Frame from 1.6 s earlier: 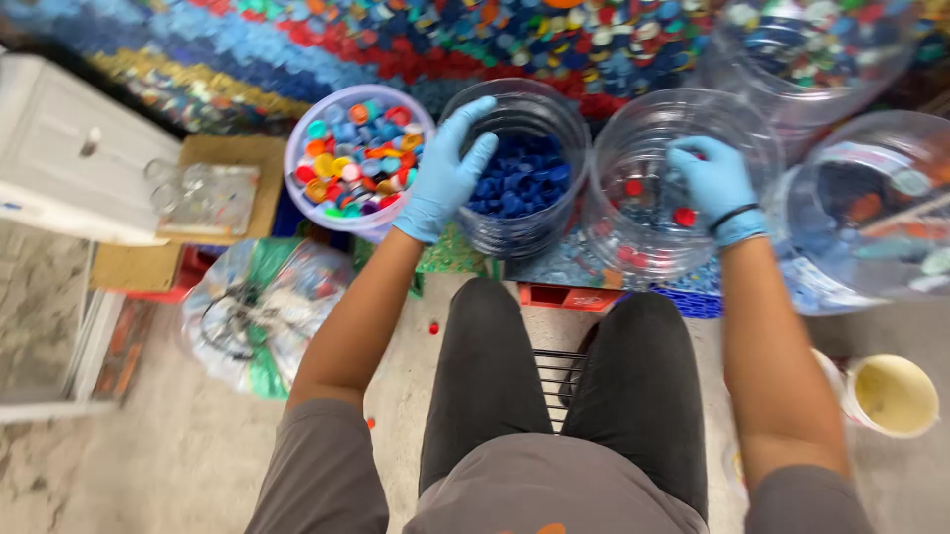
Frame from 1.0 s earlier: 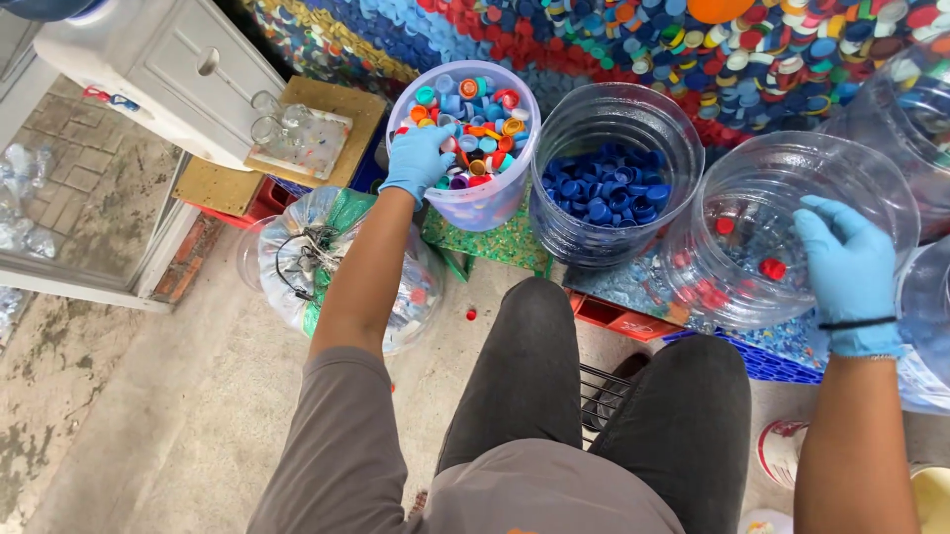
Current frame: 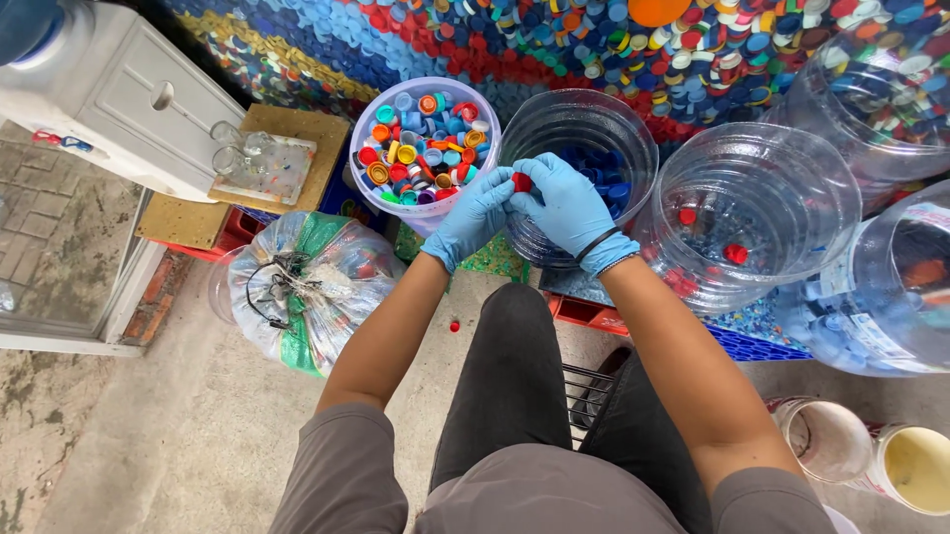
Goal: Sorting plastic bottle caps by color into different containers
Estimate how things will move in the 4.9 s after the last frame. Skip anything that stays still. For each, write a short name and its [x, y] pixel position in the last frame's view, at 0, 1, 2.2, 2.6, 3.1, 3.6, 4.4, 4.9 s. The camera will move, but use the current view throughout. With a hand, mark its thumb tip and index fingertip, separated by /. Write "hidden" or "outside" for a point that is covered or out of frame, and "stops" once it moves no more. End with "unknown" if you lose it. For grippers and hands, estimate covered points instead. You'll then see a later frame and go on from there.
red bottle cap: [521, 182] [534, 185] hidden hidden [718, 273] stops
pale whitish bottle cap: hidden hidden [532, 220] [551, 242] [777, 234] hidden hidden hidden
left hand: [515, 179]/[521, 171] [529, 180]/[533, 168] [534, 213]/[532, 205] [539, 229]/[543, 228] [434, 189]/[432, 174] [430, 173]/[436, 179] [395, 158]/[399, 155] [443, 142]/[438, 146]
right hand: [514, 198]/[515, 165] [525, 197]/[532, 169] [639, 241]/[646, 211] [545, 252]/[547, 226] [772, 230]/[780, 216] outside/[937, 282] [563, 245]/[558, 221] [579, 256]/[577, 229]

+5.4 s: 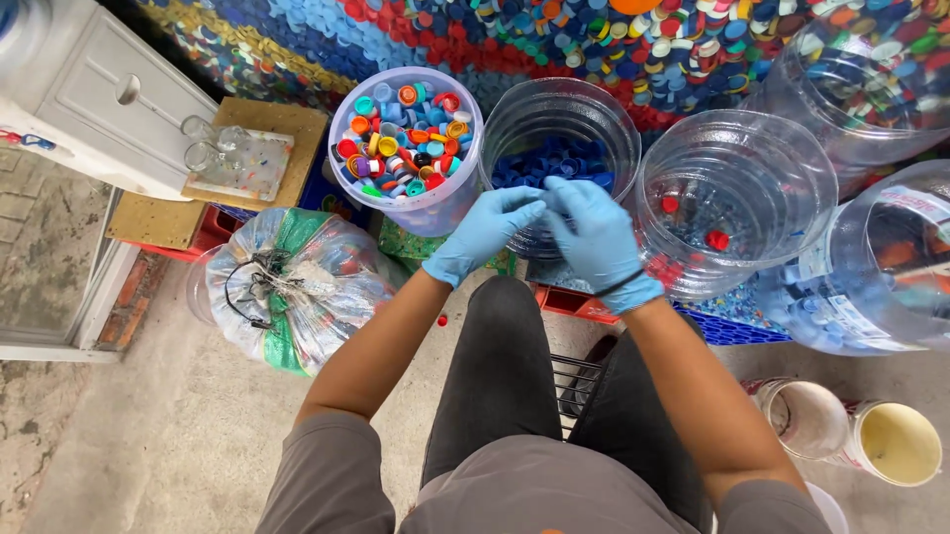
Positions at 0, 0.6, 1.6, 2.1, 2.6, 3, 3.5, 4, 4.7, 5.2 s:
pale blue bottle cap: [540, 197] outside hidden hidden hidden hidden hidden hidden hidden hidden
handful of light blue bottle caps: hidden hidden hidden hidden hidden hidden hidden [398, 122] [472, 106] [564, 180]
left hand: [549, 202]/[556, 191] [414, 134]/[416, 119] [414, 115]/[395, 87] [408, 123]/[407, 112] [406, 117]/[395, 139] [418, 129]/[436, 107] [401, 138]/[416, 121] [403, 129]/[407, 118] [483, 116]/[489, 96] [564, 194]/[580, 148]
right hand: [549, 209]/[550, 178] [933, 253]/outside [785, 255]/[796, 233] [783, 262]/[793, 241] [767, 256]/[775, 237] [739, 241]/[748, 218] [750, 258]/[758, 237] [746, 258]/[754, 236] [561, 185]/[576, 145] [578, 164]/[573, 145]

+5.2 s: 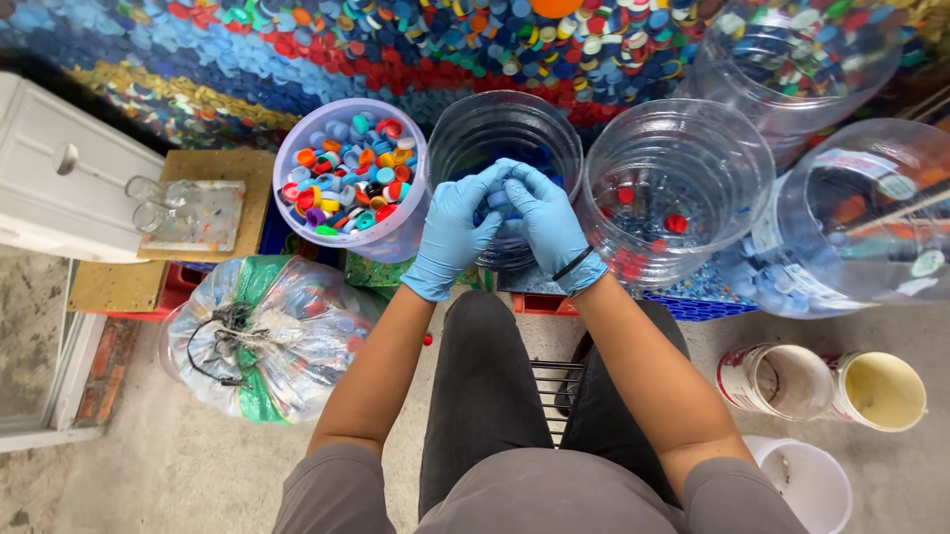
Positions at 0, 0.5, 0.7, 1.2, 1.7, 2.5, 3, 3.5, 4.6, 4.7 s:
handful of light blue bottle caps: [499, 199] [707, 196] [864, 201] hidden hidden hidden hidden hidden hidden hidden
handful of light blue bottle caps: hidden hidden hidden hidden hidden hidden hidden [375, 136] [509, 242] [531, 244]
left hand: [501, 212]/[505, 167] [655, 235]/[664, 147] [641, 210]/[634, 139] [356, 166]/[350, 144] [339, 167]/[350, 148] [367, 157]/[362, 141] [369, 165]/[378, 123] [378, 143]/[380, 139] [520, 235]/[526, 234] [522, 236]/[532, 232]
right hand: [510, 180]/[503, 161] [704, 187]/[715, 164] [840, 192]/[852, 182] [891, 184]/[885, 174] [719, 215]/[711, 196] [683, 247]/[673, 229] [687, 249]/[676, 231] [693, 251]/[683, 233] [509, 254]/[507, 219] [529, 248]/[526, 219]

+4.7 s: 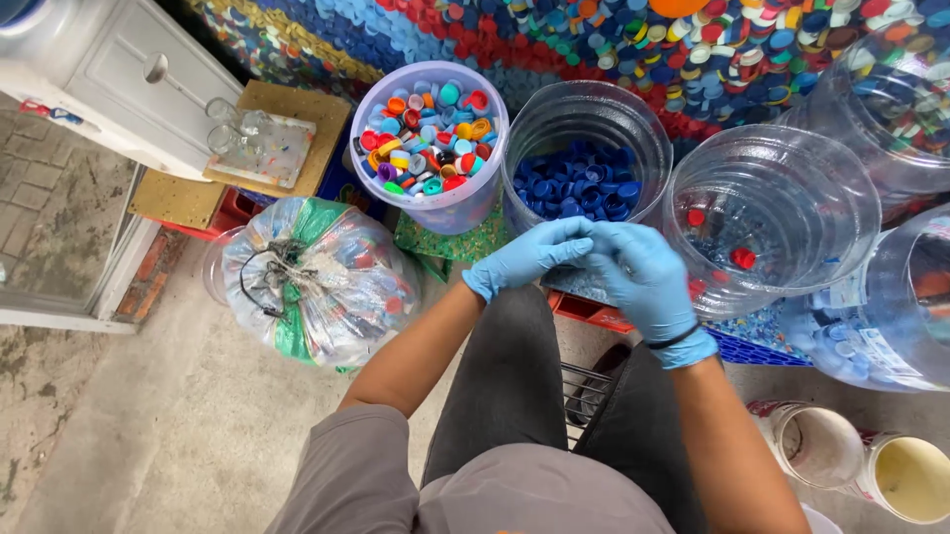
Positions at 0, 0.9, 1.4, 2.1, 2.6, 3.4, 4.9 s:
small bunch of pale blue bottle caps: hidden hidden hidden [504, 176] [712, 240] hidden hidden
left hand: [589, 239]/[599, 238] [406, 137]/[408, 142] [416, 160]/[426, 135] [515, 195]/[517, 149] [698, 262]/[738, 213] [392, 164]/[395, 141] [414, 168]/[417, 160]

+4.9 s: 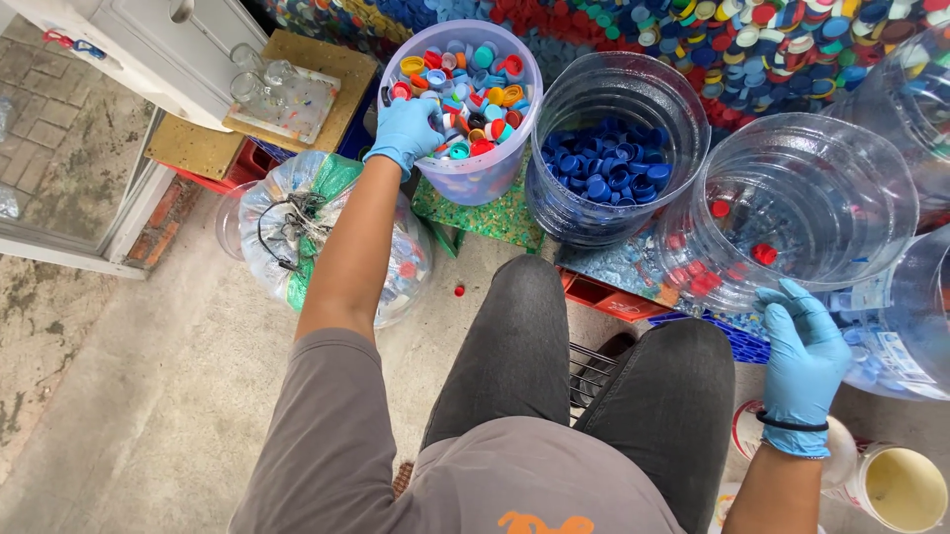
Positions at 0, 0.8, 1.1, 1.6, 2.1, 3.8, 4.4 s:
left hand: [436, 134]/[440, 126] [454, 127]/[443, 121] [451, 109]/[444, 112] [450, 110]/[457, 103] [456, 130]/[444, 124] [439, 141]/[440, 133] [458, 138]/[440, 142]
right hand: [774, 307]/[784, 282] [761, 310]/[771, 285] [751, 308]/[760, 284] stops

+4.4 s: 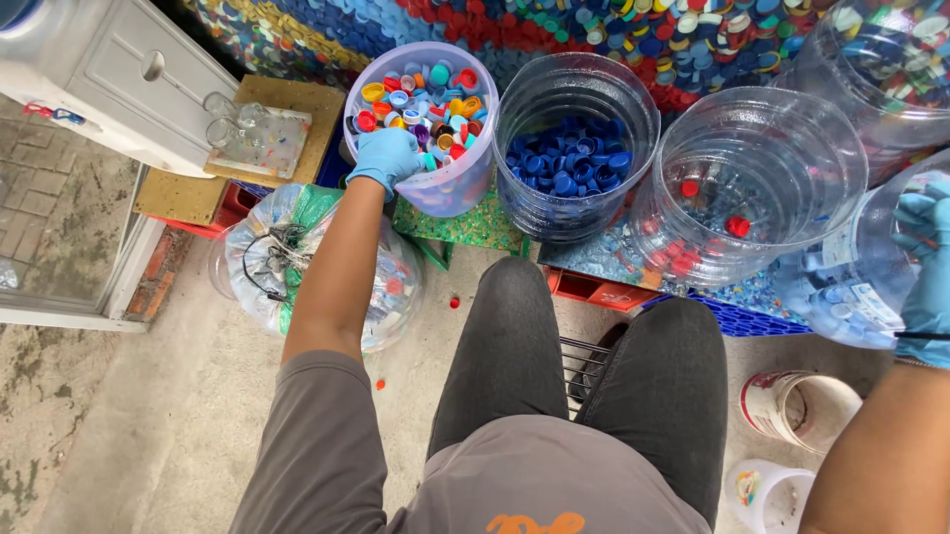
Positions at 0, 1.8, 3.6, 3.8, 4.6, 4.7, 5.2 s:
light blue bottle cap: hidden hidden hidden hidden [631, 232] [650, 241] outside
left hand: [425, 161]/[407, 167] [388, 163]/[376, 159] [391, 150]/[381, 150] [396, 152]/[373, 147] [635, 230]/[638, 227] [654, 242]/[654, 242] [552, 202]/[565, 200]
right hand: [932, 199]/[915, 188] outside/[939, 262] unknown

